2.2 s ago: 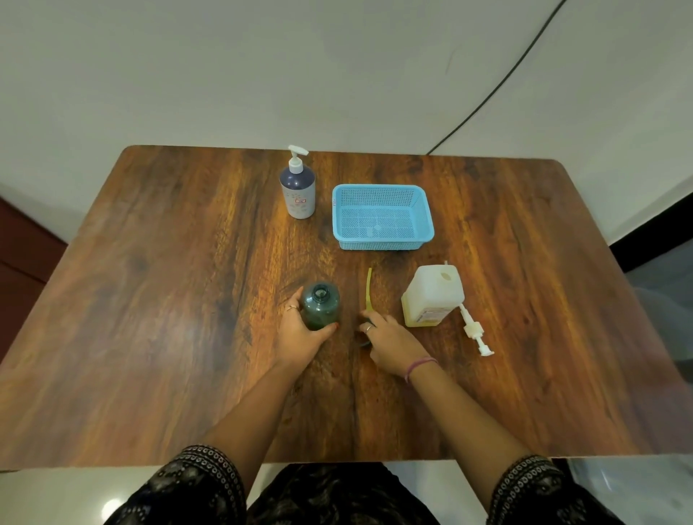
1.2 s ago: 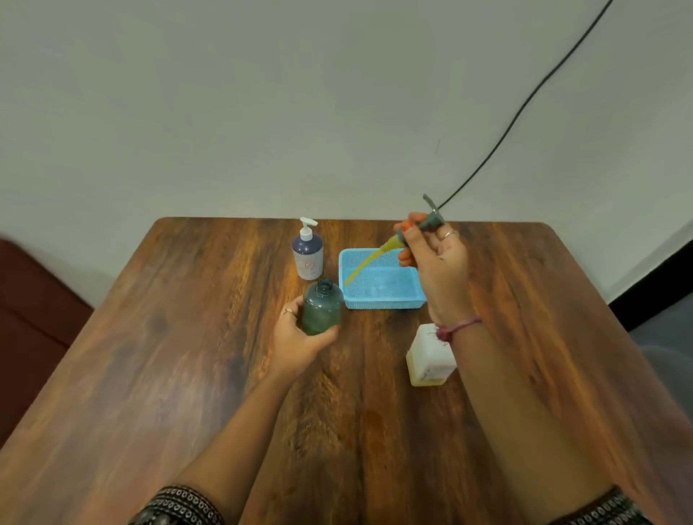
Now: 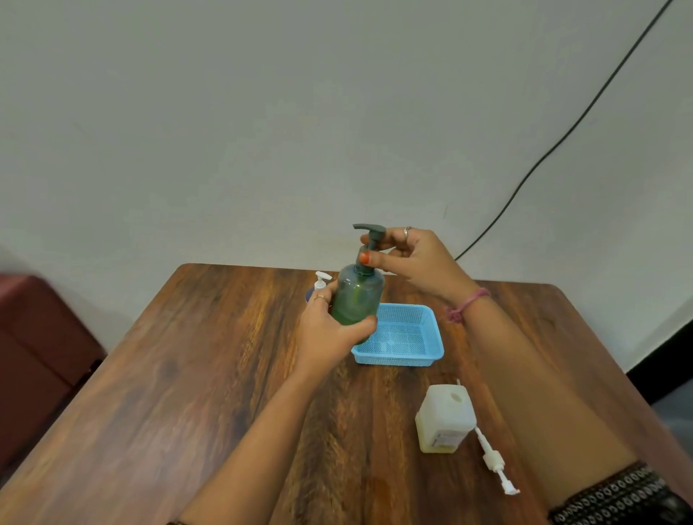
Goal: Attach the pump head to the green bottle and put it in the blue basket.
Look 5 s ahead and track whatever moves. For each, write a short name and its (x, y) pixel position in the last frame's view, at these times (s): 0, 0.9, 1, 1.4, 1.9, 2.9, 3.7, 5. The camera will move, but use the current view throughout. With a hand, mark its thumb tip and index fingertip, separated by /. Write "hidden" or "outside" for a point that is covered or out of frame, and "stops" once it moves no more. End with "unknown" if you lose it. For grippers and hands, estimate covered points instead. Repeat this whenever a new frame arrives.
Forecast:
green translucent bottle: (356, 296) (354, 301) (356, 301) (355, 306) (362, 305) (368, 300) (363, 306) (365, 322)
dark green pump head: (371, 240) (367, 246) (368, 247) (367, 250) (375, 245) (384, 243) (373, 247) (375, 257)
left hand: (375, 320)/(354, 286) (377, 323)/(353, 290) (377, 325)/(354, 291) (377, 330)/(355, 294) (384, 328)/(356, 289) (388, 327)/(362, 285) (383, 329)/(353, 290) (376, 346)/(364, 305)
right hand: (361, 255)/(360, 241) (355, 269)/(370, 251) (357, 273)/(362, 248) (344, 272)/(372, 271) (372, 265)/(359, 246) (381, 266)/(368, 237) (362, 279)/(371, 253) (366, 283)/(354, 264)

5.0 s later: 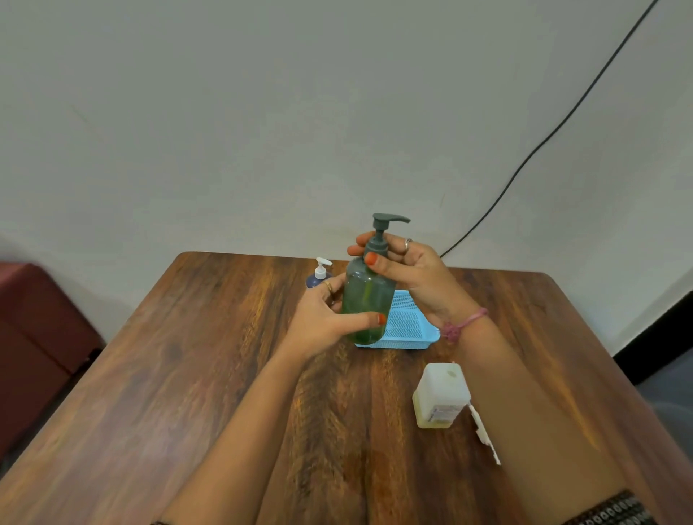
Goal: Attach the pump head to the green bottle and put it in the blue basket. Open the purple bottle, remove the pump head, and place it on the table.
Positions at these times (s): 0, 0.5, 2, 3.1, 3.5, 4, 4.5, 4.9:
dark green pump head: (379, 234) (376, 246) (378, 281) stops
purple bottle with patterned label: (315, 281) (315, 281) (315, 281) (319, 279) (321, 283) (322, 302) (347, 309) (361, 329)
white pump head with straight tube: (321, 270) (321, 270) (321, 270) (320, 261) (320, 266) (324, 279) (363, 277) (367, 277)
left hand: (378, 320)/(366, 284) (374, 328)/(363, 292) (333, 366)/(332, 352) (333, 296)/(303, 279) (333, 296)/(313, 274) (342, 325)/(310, 297) (377, 336)/(345, 301) (379, 344)/(353, 303)
right hand: (370, 260)/(358, 243) (361, 275)/(358, 248) (363, 308)/(379, 296) (357, 328)/(371, 316) (351, 333)/(356, 319) (337, 307)/(350, 299) (349, 295)/(363, 283) (365, 289)/(359, 275)

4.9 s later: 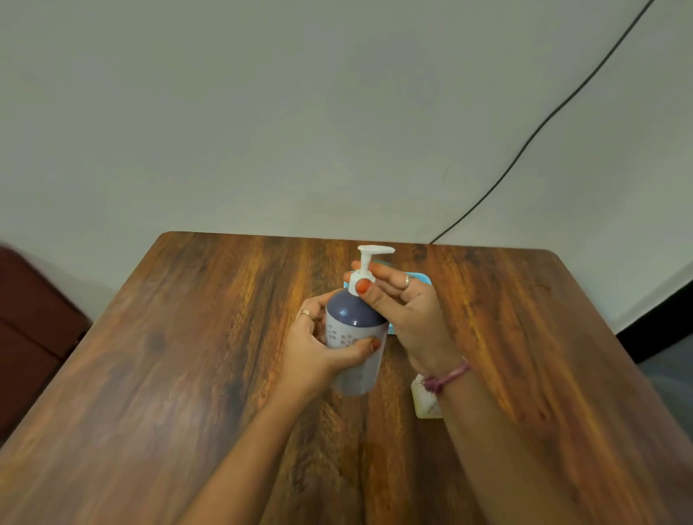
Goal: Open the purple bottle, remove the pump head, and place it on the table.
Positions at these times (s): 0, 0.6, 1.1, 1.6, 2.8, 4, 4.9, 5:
purple bottle with patterned label: (355, 336) (354, 344) (357, 345) (363, 350) (333, 359) (297, 366) (341, 364) (348, 363)
white pump head with straight tube: (363, 275) (361, 286) (371, 288) (374, 297) (447, 238) (392, 423) (401, 426) (401, 426)
large white square bottle: (424, 399) (424, 399) (424, 399) (424, 399) (424, 399) (424, 399) (424, 399) (444, 384)
left hand: (377, 347)/(347, 297) (384, 356)/(341, 306) (390, 361)/(346, 306) (393, 367)/(347, 311) (362, 386)/(324, 326) (322, 386)/(280, 335) (370, 380)/(328, 331) (376, 380)/(334, 329)
right hand: (360, 284)/(353, 265) (366, 294)/(363, 270) (362, 296)/(376, 267) (381, 300)/(368, 275) (434, 240)/(455, 203) (391, 415)/(392, 423) (426, 405)/(477, 374) (420, 400)/(467, 364)

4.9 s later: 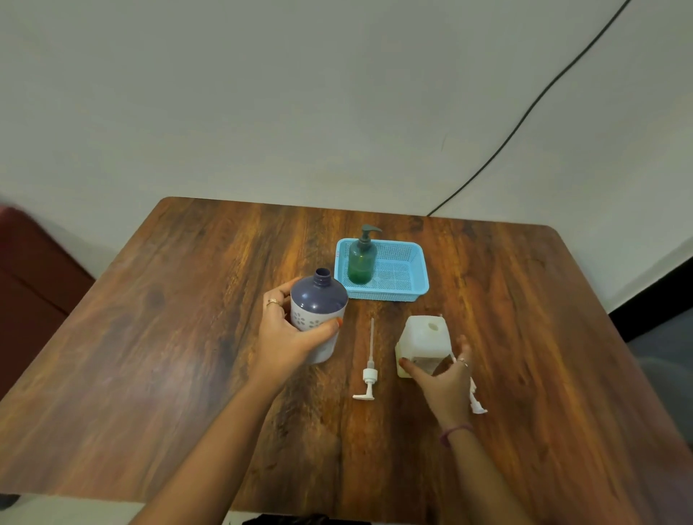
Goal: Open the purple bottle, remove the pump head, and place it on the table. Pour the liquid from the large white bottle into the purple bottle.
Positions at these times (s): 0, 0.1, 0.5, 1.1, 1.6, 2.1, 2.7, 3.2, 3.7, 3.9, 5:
purple bottle with patterned label: (317, 314) (323, 313) (337, 306) (373, 265) (383, 226) (384, 220) (388, 221) stops
large white square bottle: (422, 344) (426, 345) (435, 330) (479, 208) (479, 142) (482, 124) (493, 121) (494, 114) (502, 112) (503, 111) (515, 105)
left hand: (341, 327)/(306, 282) (347, 327)/(311, 280) (362, 320)/(324, 276) (403, 284)/(360, 234) (422, 244)/(362, 188) (424, 243)/(365, 183) (426, 241)/(369, 182) (427, 240)/(372, 181) (429, 239)/(376, 180) stops
right hand: (403, 361)/(456, 336) (398, 357)/(448, 327) (402, 337)/(436, 316) (422, 252)/(461, 169) (437, 196)/(455, 106) (441, 178)/(459, 85) (454, 171)/(464, 77) (458, 165)/(464, 71) (460, 166)/(466, 70) (459, 162)/(466, 70) (468, 160)/(471, 66)

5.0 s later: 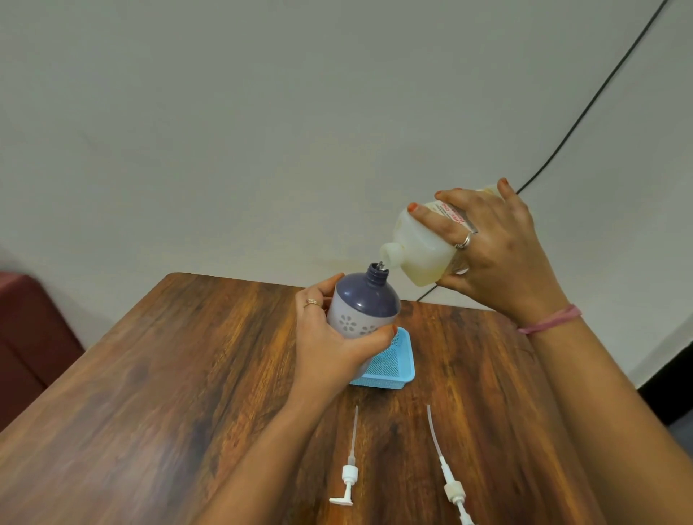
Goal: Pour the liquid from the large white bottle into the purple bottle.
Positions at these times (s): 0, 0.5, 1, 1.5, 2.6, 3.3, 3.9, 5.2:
large white square bottle: (435, 238) (435, 235) (436, 230) (438, 229) (441, 225) (443, 220) (441, 217) (440, 208)
right hand: (429, 262)/(422, 197) (428, 260)/(420, 195) (427, 256)/(420, 192) (430, 253)/(421, 190) (433, 248)/(421, 189) (435, 241)/(421, 185) (436, 229)/(415, 182) (434, 211)/(399, 188)

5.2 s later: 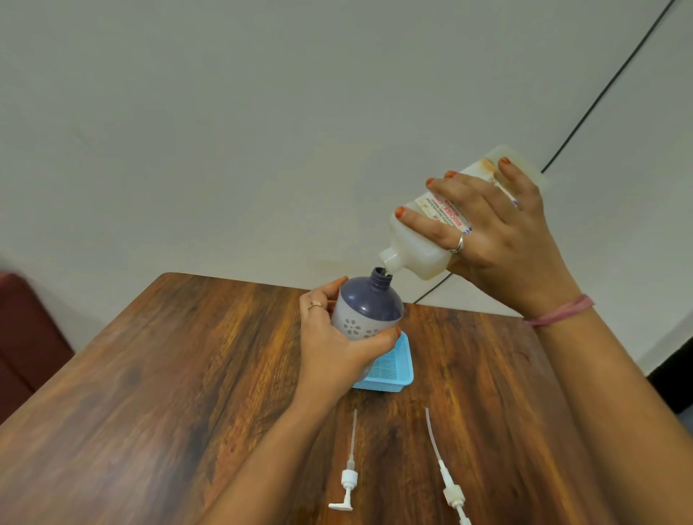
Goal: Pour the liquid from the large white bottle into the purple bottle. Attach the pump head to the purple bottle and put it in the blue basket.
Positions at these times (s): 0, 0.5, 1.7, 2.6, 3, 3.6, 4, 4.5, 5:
purple bottle with patterned label: (367, 316) (368, 318) (367, 318) (321, 374) (315, 390) (313, 394) (304, 388) (294, 388) (293, 370)
white pump head with straight tube: (349, 478) (349, 478) (349, 478) (349, 478) (349, 478) (349, 478) (349, 478) (345, 481) (364, 397)
large white square bottle: (449, 214) (452, 213) (426, 260) (419, 401) (411, 433) (411, 440) (406, 449) stops
left hand: (400, 335)/(353, 281) (401, 336)/(352, 284) (400, 338)/(351, 288) (352, 392)/(305, 346) (343, 409)/(298, 362) (341, 412)/(295, 366) (333, 404)/(286, 363) (324, 402)/(277, 362) (322, 386)/(275, 345)
right hand: (442, 217)/(408, 193) (449, 210)/(407, 193) (419, 281)/(424, 216) (387, 395)/(434, 365) (383, 428)/(427, 404) (383, 450)/(430, 424) (374, 518)/(368, 501) (348, 485)/(334, 472) (365, 397)/(353, 378)

